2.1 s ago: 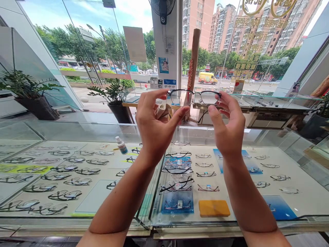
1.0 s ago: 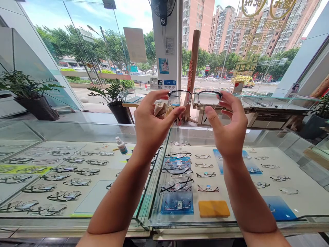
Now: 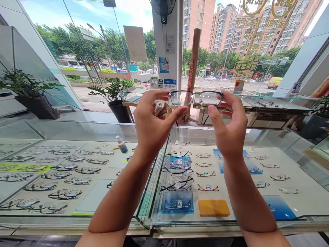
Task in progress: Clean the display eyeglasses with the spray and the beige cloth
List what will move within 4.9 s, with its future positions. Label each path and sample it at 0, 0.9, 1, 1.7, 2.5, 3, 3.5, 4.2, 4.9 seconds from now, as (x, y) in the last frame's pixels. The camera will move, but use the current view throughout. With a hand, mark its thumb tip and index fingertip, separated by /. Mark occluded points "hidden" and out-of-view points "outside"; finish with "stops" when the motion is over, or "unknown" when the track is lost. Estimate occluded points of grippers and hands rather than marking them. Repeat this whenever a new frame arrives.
black half-rim eyeglasses: (195, 97) (194, 96) (193, 96) (193, 98) (196, 98) (197, 100) (192, 108) (193, 111) (193, 112)
beige cleaning cloth: (162, 110) (163, 109) (162, 109) (160, 115) (162, 114) (166, 112) (174, 115) (172, 115) (171, 115)
left hand: (187, 108)/(173, 95) (185, 107)/(169, 89) (185, 109)/(167, 86) (186, 109)/(161, 83) (188, 111)/(165, 86) (190, 112)/(171, 87) (197, 120)/(185, 96) (198, 125)/(186, 98) (196, 123)/(186, 96)
right hand: (210, 108)/(219, 91) (204, 110)/(218, 88) (206, 111)/(220, 88) (231, 101)/(220, 90) (232, 103)/(217, 91) (230, 102)/(219, 90) (208, 112)/(204, 112) (201, 117)/(200, 123) (199, 117)/(196, 120)

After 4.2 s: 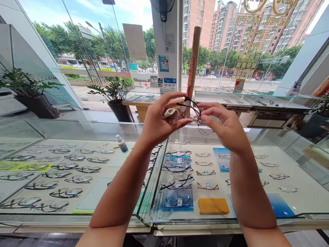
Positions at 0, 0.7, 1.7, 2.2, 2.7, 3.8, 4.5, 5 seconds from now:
black half-rim eyeglasses: (192, 110) (192, 111) (189, 116) (184, 141) (183, 144) (180, 147) stops
thin metal-frame eyeglasses: (180, 142) (180, 142) (180, 142) hidden hidden (183, 137) (195, 113) (198, 112)
beige cleaning cloth: (172, 115) (171, 114) (177, 115) hidden hidden hidden (179, 119) (177, 116)
left hand: (198, 124)/(186, 97) (196, 122)/(186, 95) (189, 114)/(187, 118) (182, 142)/(180, 140) (180, 143)/(179, 143) (178, 141)/(180, 142) (188, 120)/(196, 118) (198, 118)/(195, 116)
right hand: (201, 117)/(199, 122) (198, 116)/(195, 119) (193, 117)/(191, 118) (195, 126)/(199, 132) (195, 126)/(200, 133) (194, 127)/(199, 134) (193, 117)/(196, 121) (196, 116)/(197, 121)

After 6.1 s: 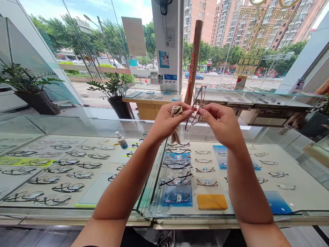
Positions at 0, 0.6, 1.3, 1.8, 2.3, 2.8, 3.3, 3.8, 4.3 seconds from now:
thin metal-frame eyeglasses: (196, 108) (189, 109) (197, 109) (177, 94) (191, 101) (190, 107) (200, 112) (204, 130) (206, 132)
beige cleaning cloth: (176, 113) (177, 112) (180, 113) (164, 106) (175, 110) (172, 111) (158, 146) (170, 172) (175, 171)
left hand: (195, 111)/(192, 113) (188, 112)/(186, 115) (194, 111)/(192, 114) (178, 97)/(176, 102) (190, 105)/(187, 109) (195, 108)/(187, 111) (172, 119)/(170, 114) (186, 146)/(181, 149) (185, 152)/(182, 151)
right hand: (199, 110)/(198, 118) (217, 103)/(218, 94) (208, 112)/(208, 106) (205, 115)/(204, 119) (202, 106)/(199, 117) (183, 118)/(183, 109) (197, 118)/(192, 119) (202, 134)/(199, 135) (203, 135)/(200, 136)

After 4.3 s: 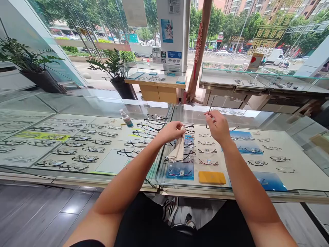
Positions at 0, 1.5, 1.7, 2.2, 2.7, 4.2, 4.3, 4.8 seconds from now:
thin metal-frame eyeglasses: (210, 113) (205, 115) (204, 116) (196, 121) (190, 122) (203, 117) (203, 117) (206, 116)
small spray bottle: (127, 119) (173, 111) (177, 114) (174, 116) (175, 118) (124, 115) (125, 115) (128, 118)
left hand: (187, 132)/(184, 131) (175, 107)/(176, 101) (176, 108)/(179, 101) (177, 107)/(180, 120) (180, 113)/(179, 123) (136, 121)/(127, 115) (136, 122)/(126, 115) (184, 130)/(175, 135)
right hand: (207, 115)/(203, 117) (202, 116)/(196, 120) (202, 115)/(195, 120) (193, 121)/(187, 129) (190, 125)/(183, 133) (201, 116)/(196, 119) stops

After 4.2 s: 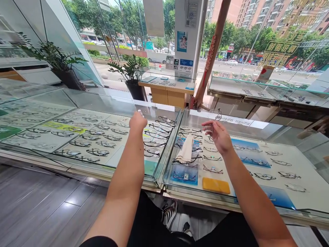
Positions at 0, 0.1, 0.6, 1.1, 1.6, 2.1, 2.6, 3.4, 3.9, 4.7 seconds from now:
beige cleaning cloth: (186, 150) (186, 150) (186, 150) (186, 151) (191, 132) (200, 128) (205, 133) (205, 138) (207, 140) (208, 139)
small spray bottle: (140, 115) (141, 114) (148, 117) stops
left hand: (149, 121)/(142, 115) (149, 122)/(141, 115) (194, 134)/(185, 138) (192, 143)/(188, 143) (186, 120)/(185, 123) (199, 122)/(199, 121) (205, 127)/(202, 126) (209, 131)/(208, 134) (208, 133)/(205, 143) (210, 138)/(205, 145)

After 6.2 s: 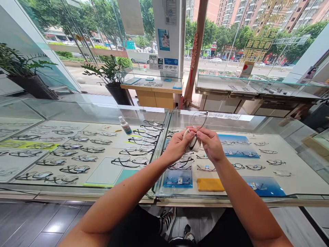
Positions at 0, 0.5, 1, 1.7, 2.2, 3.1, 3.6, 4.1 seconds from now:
thin metal-frame eyeglasses: (197, 130) (197, 129) (198, 128) (198, 128) (197, 128) (201, 126) (191, 134) (191, 135)
beige cleaning cloth: (192, 139) (195, 144) (193, 140) (195, 144) (195, 141) (193, 141) (183, 133) (183, 133)
left hand: (195, 132)/(198, 138) (198, 138)/(196, 144) (202, 147)/(197, 141) (198, 141)/(195, 146) (203, 147)/(197, 143) (192, 128)/(193, 138) (183, 120)/(186, 130) (186, 125)/(187, 129)
right hand: (197, 132)/(190, 131) (200, 128)/(196, 131) (199, 129)/(200, 132) (200, 128)/(200, 132) (199, 128)/(199, 132) (205, 125)/(204, 128) (193, 134)/(194, 139) (193, 135)/(194, 139)

